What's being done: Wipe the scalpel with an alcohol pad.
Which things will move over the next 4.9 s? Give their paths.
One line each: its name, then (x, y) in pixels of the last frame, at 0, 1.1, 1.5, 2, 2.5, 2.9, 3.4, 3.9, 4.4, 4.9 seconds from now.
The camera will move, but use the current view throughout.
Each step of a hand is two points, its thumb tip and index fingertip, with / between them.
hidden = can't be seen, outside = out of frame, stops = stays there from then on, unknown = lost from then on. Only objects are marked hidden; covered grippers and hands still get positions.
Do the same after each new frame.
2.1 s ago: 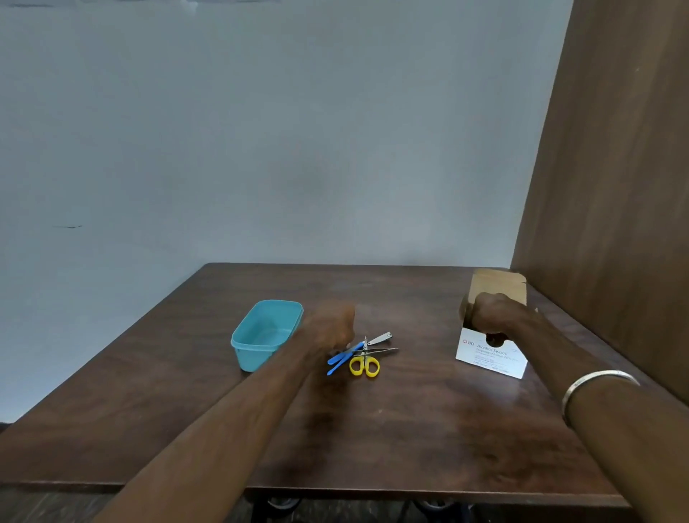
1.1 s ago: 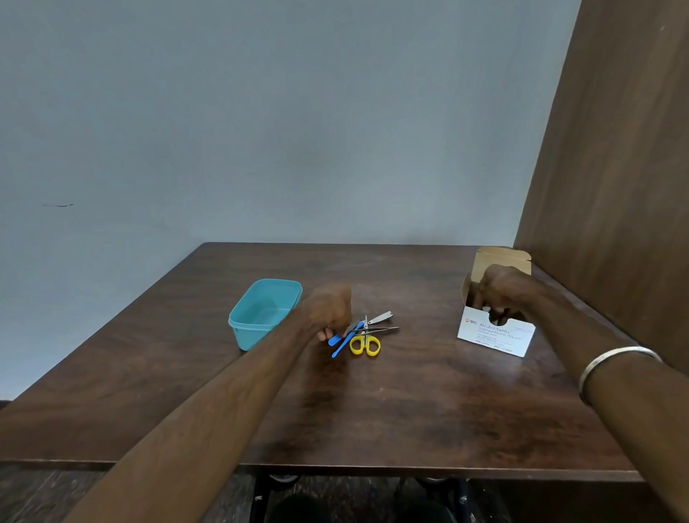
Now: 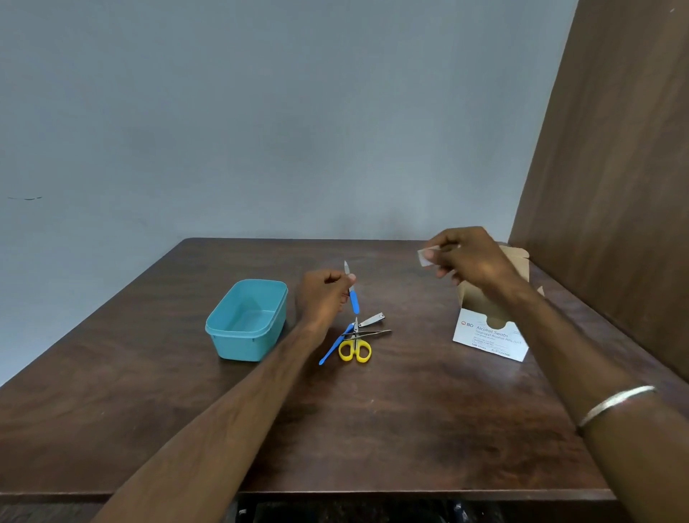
white alcohol pad: (427, 257) (356, 294) (360, 298) (363, 300) (362, 301) (361, 295) stops
left hand: (351, 274)/(354, 284) (350, 276)/(346, 275) (350, 276)/(345, 274) (349, 274)/(343, 272) (347, 273)/(341, 272) (345, 276)/(345, 270) (347, 275)/(349, 270) stops
right hand: (427, 254)/(426, 255) (350, 294)/(356, 285) (354, 300)/(352, 281) (356, 303)/(351, 277) (357, 305)/(351, 277) (354, 292)/(355, 272) stops

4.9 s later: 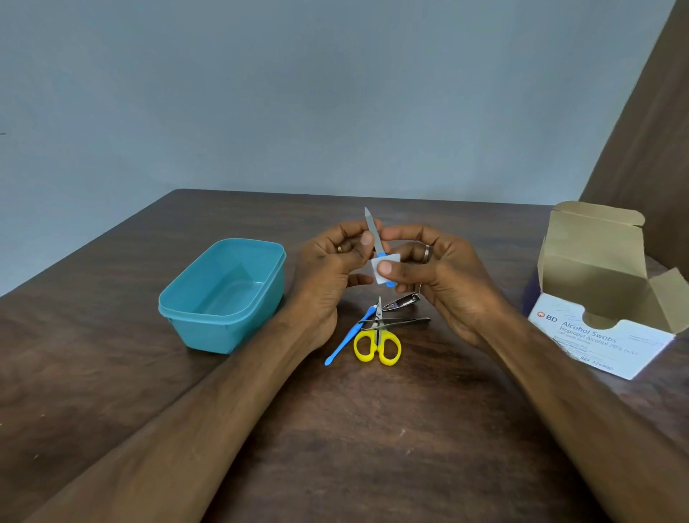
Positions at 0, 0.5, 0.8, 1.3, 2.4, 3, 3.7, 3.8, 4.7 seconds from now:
blue-handled scalpel: (379, 248) (377, 245) (375, 245) (366, 246) (363, 231) (416, 235) (384, 223) (374, 223) (364, 220)
white alcohol pad: (385, 269) (388, 270) (385, 273) (383, 271) (393, 247) (443, 206) (414, 233) (409, 239) (391, 242)
left hand: (369, 241)/(375, 227) (367, 236)/(371, 227) (371, 229)/(371, 228) (363, 232)/(363, 230) (358, 225)/(365, 226) (404, 245)/(409, 256) (389, 238)/(384, 232) (386, 233)/(377, 228) (376, 228)/(364, 224)
right hand: (379, 269)/(379, 237) (380, 272)/(383, 235) (379, 279)/(382, 237) (382, 275)/(381, 239) (392, 250)/(383, 226) (438, 212)/(428, 211) (413, 231)/(414, 214) (409, 234)/(411, 225) (394, 244)/(390, 239)

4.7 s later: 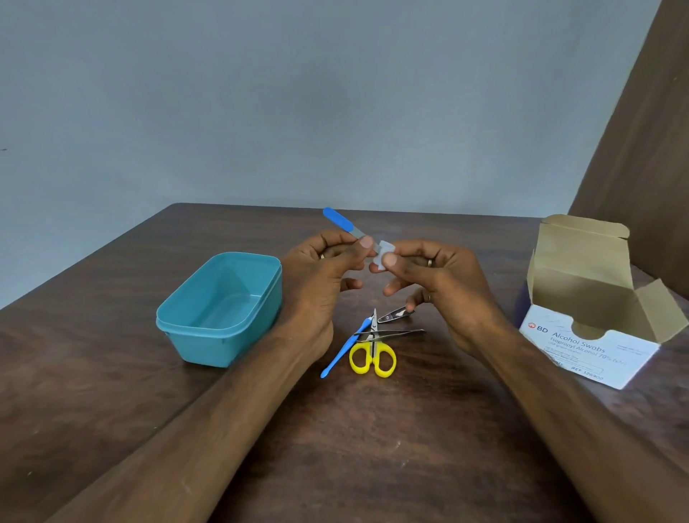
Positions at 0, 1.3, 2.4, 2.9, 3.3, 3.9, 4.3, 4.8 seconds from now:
blue-handled scalpel: (358, 234) (356, 243) (369, 261) (357, 253) (355, 245) (370, 243) (368, 255) (376, 262)
white alcohol pad: (384, 256) (407, 238) (379, 266) (376, 276) (384, 275) (399, 267) (386, 256) (383, 268)
left hand: (370, 242)/(358, 238) (351, 228)/(356, 232) (360, 239)/(368, 233) (345, 232)/(355, 225) (344, 226)/(349, 228) (362, 223)/(359, 232) (363, 232)/(361, 236) (370, 242)/(368, 242)
right hand: (387, 258)/(383, 253) (408, 241)/(407, 238) (383, 268)/(381, 256) (383, 277)/(377, 266) (386, 274)/(382, 266) (398, 269)/(391, 261) (389, 256)/(382, 250) (381, 269)/(378, 262)

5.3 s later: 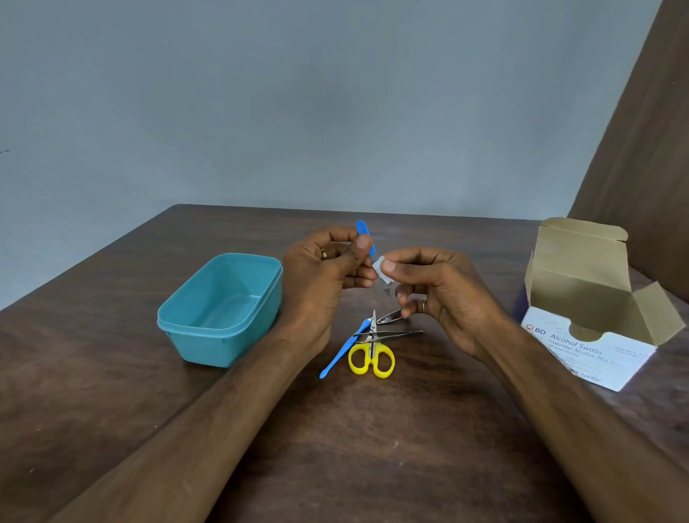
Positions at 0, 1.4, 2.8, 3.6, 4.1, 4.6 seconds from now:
blue-handled scalpel: (376, 260) (363, 240) (386, 260) (393, 267) (386, 247) (364, 255)
white alcohol pad: (383, 270) (391, 262) (390, 248) (400, 247) (411, 245) (371, 279)
left hand: (368, 239)/(365, 239) (348, 220)/(350, 226) (389, 261)/(380, 224) (398, 280)/(385, 228) (379, 244)/(357, 205) (363, 230)/(352, 220)
right hand: (384, 270)/(378, 265) (392, 261)/(388, 244) (411, 262)/(391, 254) (402, 249)/(393, 249) (413, 249)/(406, 248) (377, 284)/(377, 279)

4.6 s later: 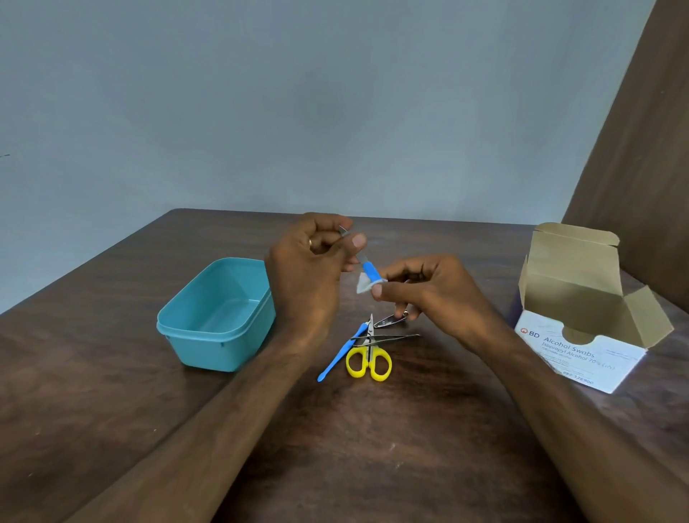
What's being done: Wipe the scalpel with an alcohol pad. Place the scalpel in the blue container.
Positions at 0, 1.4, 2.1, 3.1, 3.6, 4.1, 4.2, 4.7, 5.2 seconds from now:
blue-handled scalpel: (362, 260) (363, 264) (357, 257) (390, 276) (363, 262) (235, 290) (240, 305) hidden hidden
white alcohol pad: (368, 284) (371, 282) (375, 285) (396, 249) (395, 263) (384, 270) (383, 275) (385, 277) (387, 279)
left hand: (360, 235)/(349, 225) (360, 240)/(353, 232) (350, 232)/(339, 227) (391, 280)/(387, 266) (364, 262)/(370, 253) (234, 300)/(230, 291) (235, 310)/(234, 304) (235, 305)/(234, 301) (331, 326)/(316, 318)
right hand: (374, 288)/(374, 283) (369, 280)/(376, 270) (369, 280)/(374, 273) (396, 252)/(401, 246) (400, 257)/(401, 246) (389, 272)/(390, 261) (387, 276)/(388, 267) stops

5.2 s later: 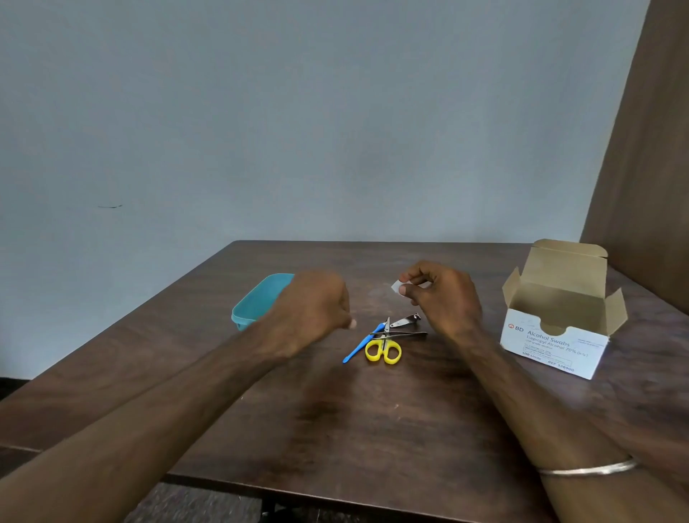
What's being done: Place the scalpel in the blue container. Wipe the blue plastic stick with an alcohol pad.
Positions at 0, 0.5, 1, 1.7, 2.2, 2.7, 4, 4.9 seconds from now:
white alcohol pad: (398, 287) (400, 285) (400, 277) (400, 267) (419, 267) (416, 266) (404, 265) (391, 269)
blue plastic stick: (364, 343) (360, 341) (368, 303) (378, 292) (393, 285) (391, 286) (392, 285) (389, 280)
left hand: (353, 321)/(342, 316) (357, 345)/(351, 340) (364, 312)/(355, 315) (376, 298)/(368, 291) (382, 289)/(386, 279) (380, 296)/(382, 286) (385, 293)/(391, 282) (376, 290)/(390, 287)
right hand: (397, 286)/(399, 279) (400, 287)/(400, 272) (405, 273)/(404, 271) (403, 272)/(400, 269) (421, 267)/(414, 270) (415, 269)/(408, 272) (406, 261)/(396, 261) (391, 267)/(382, 268)

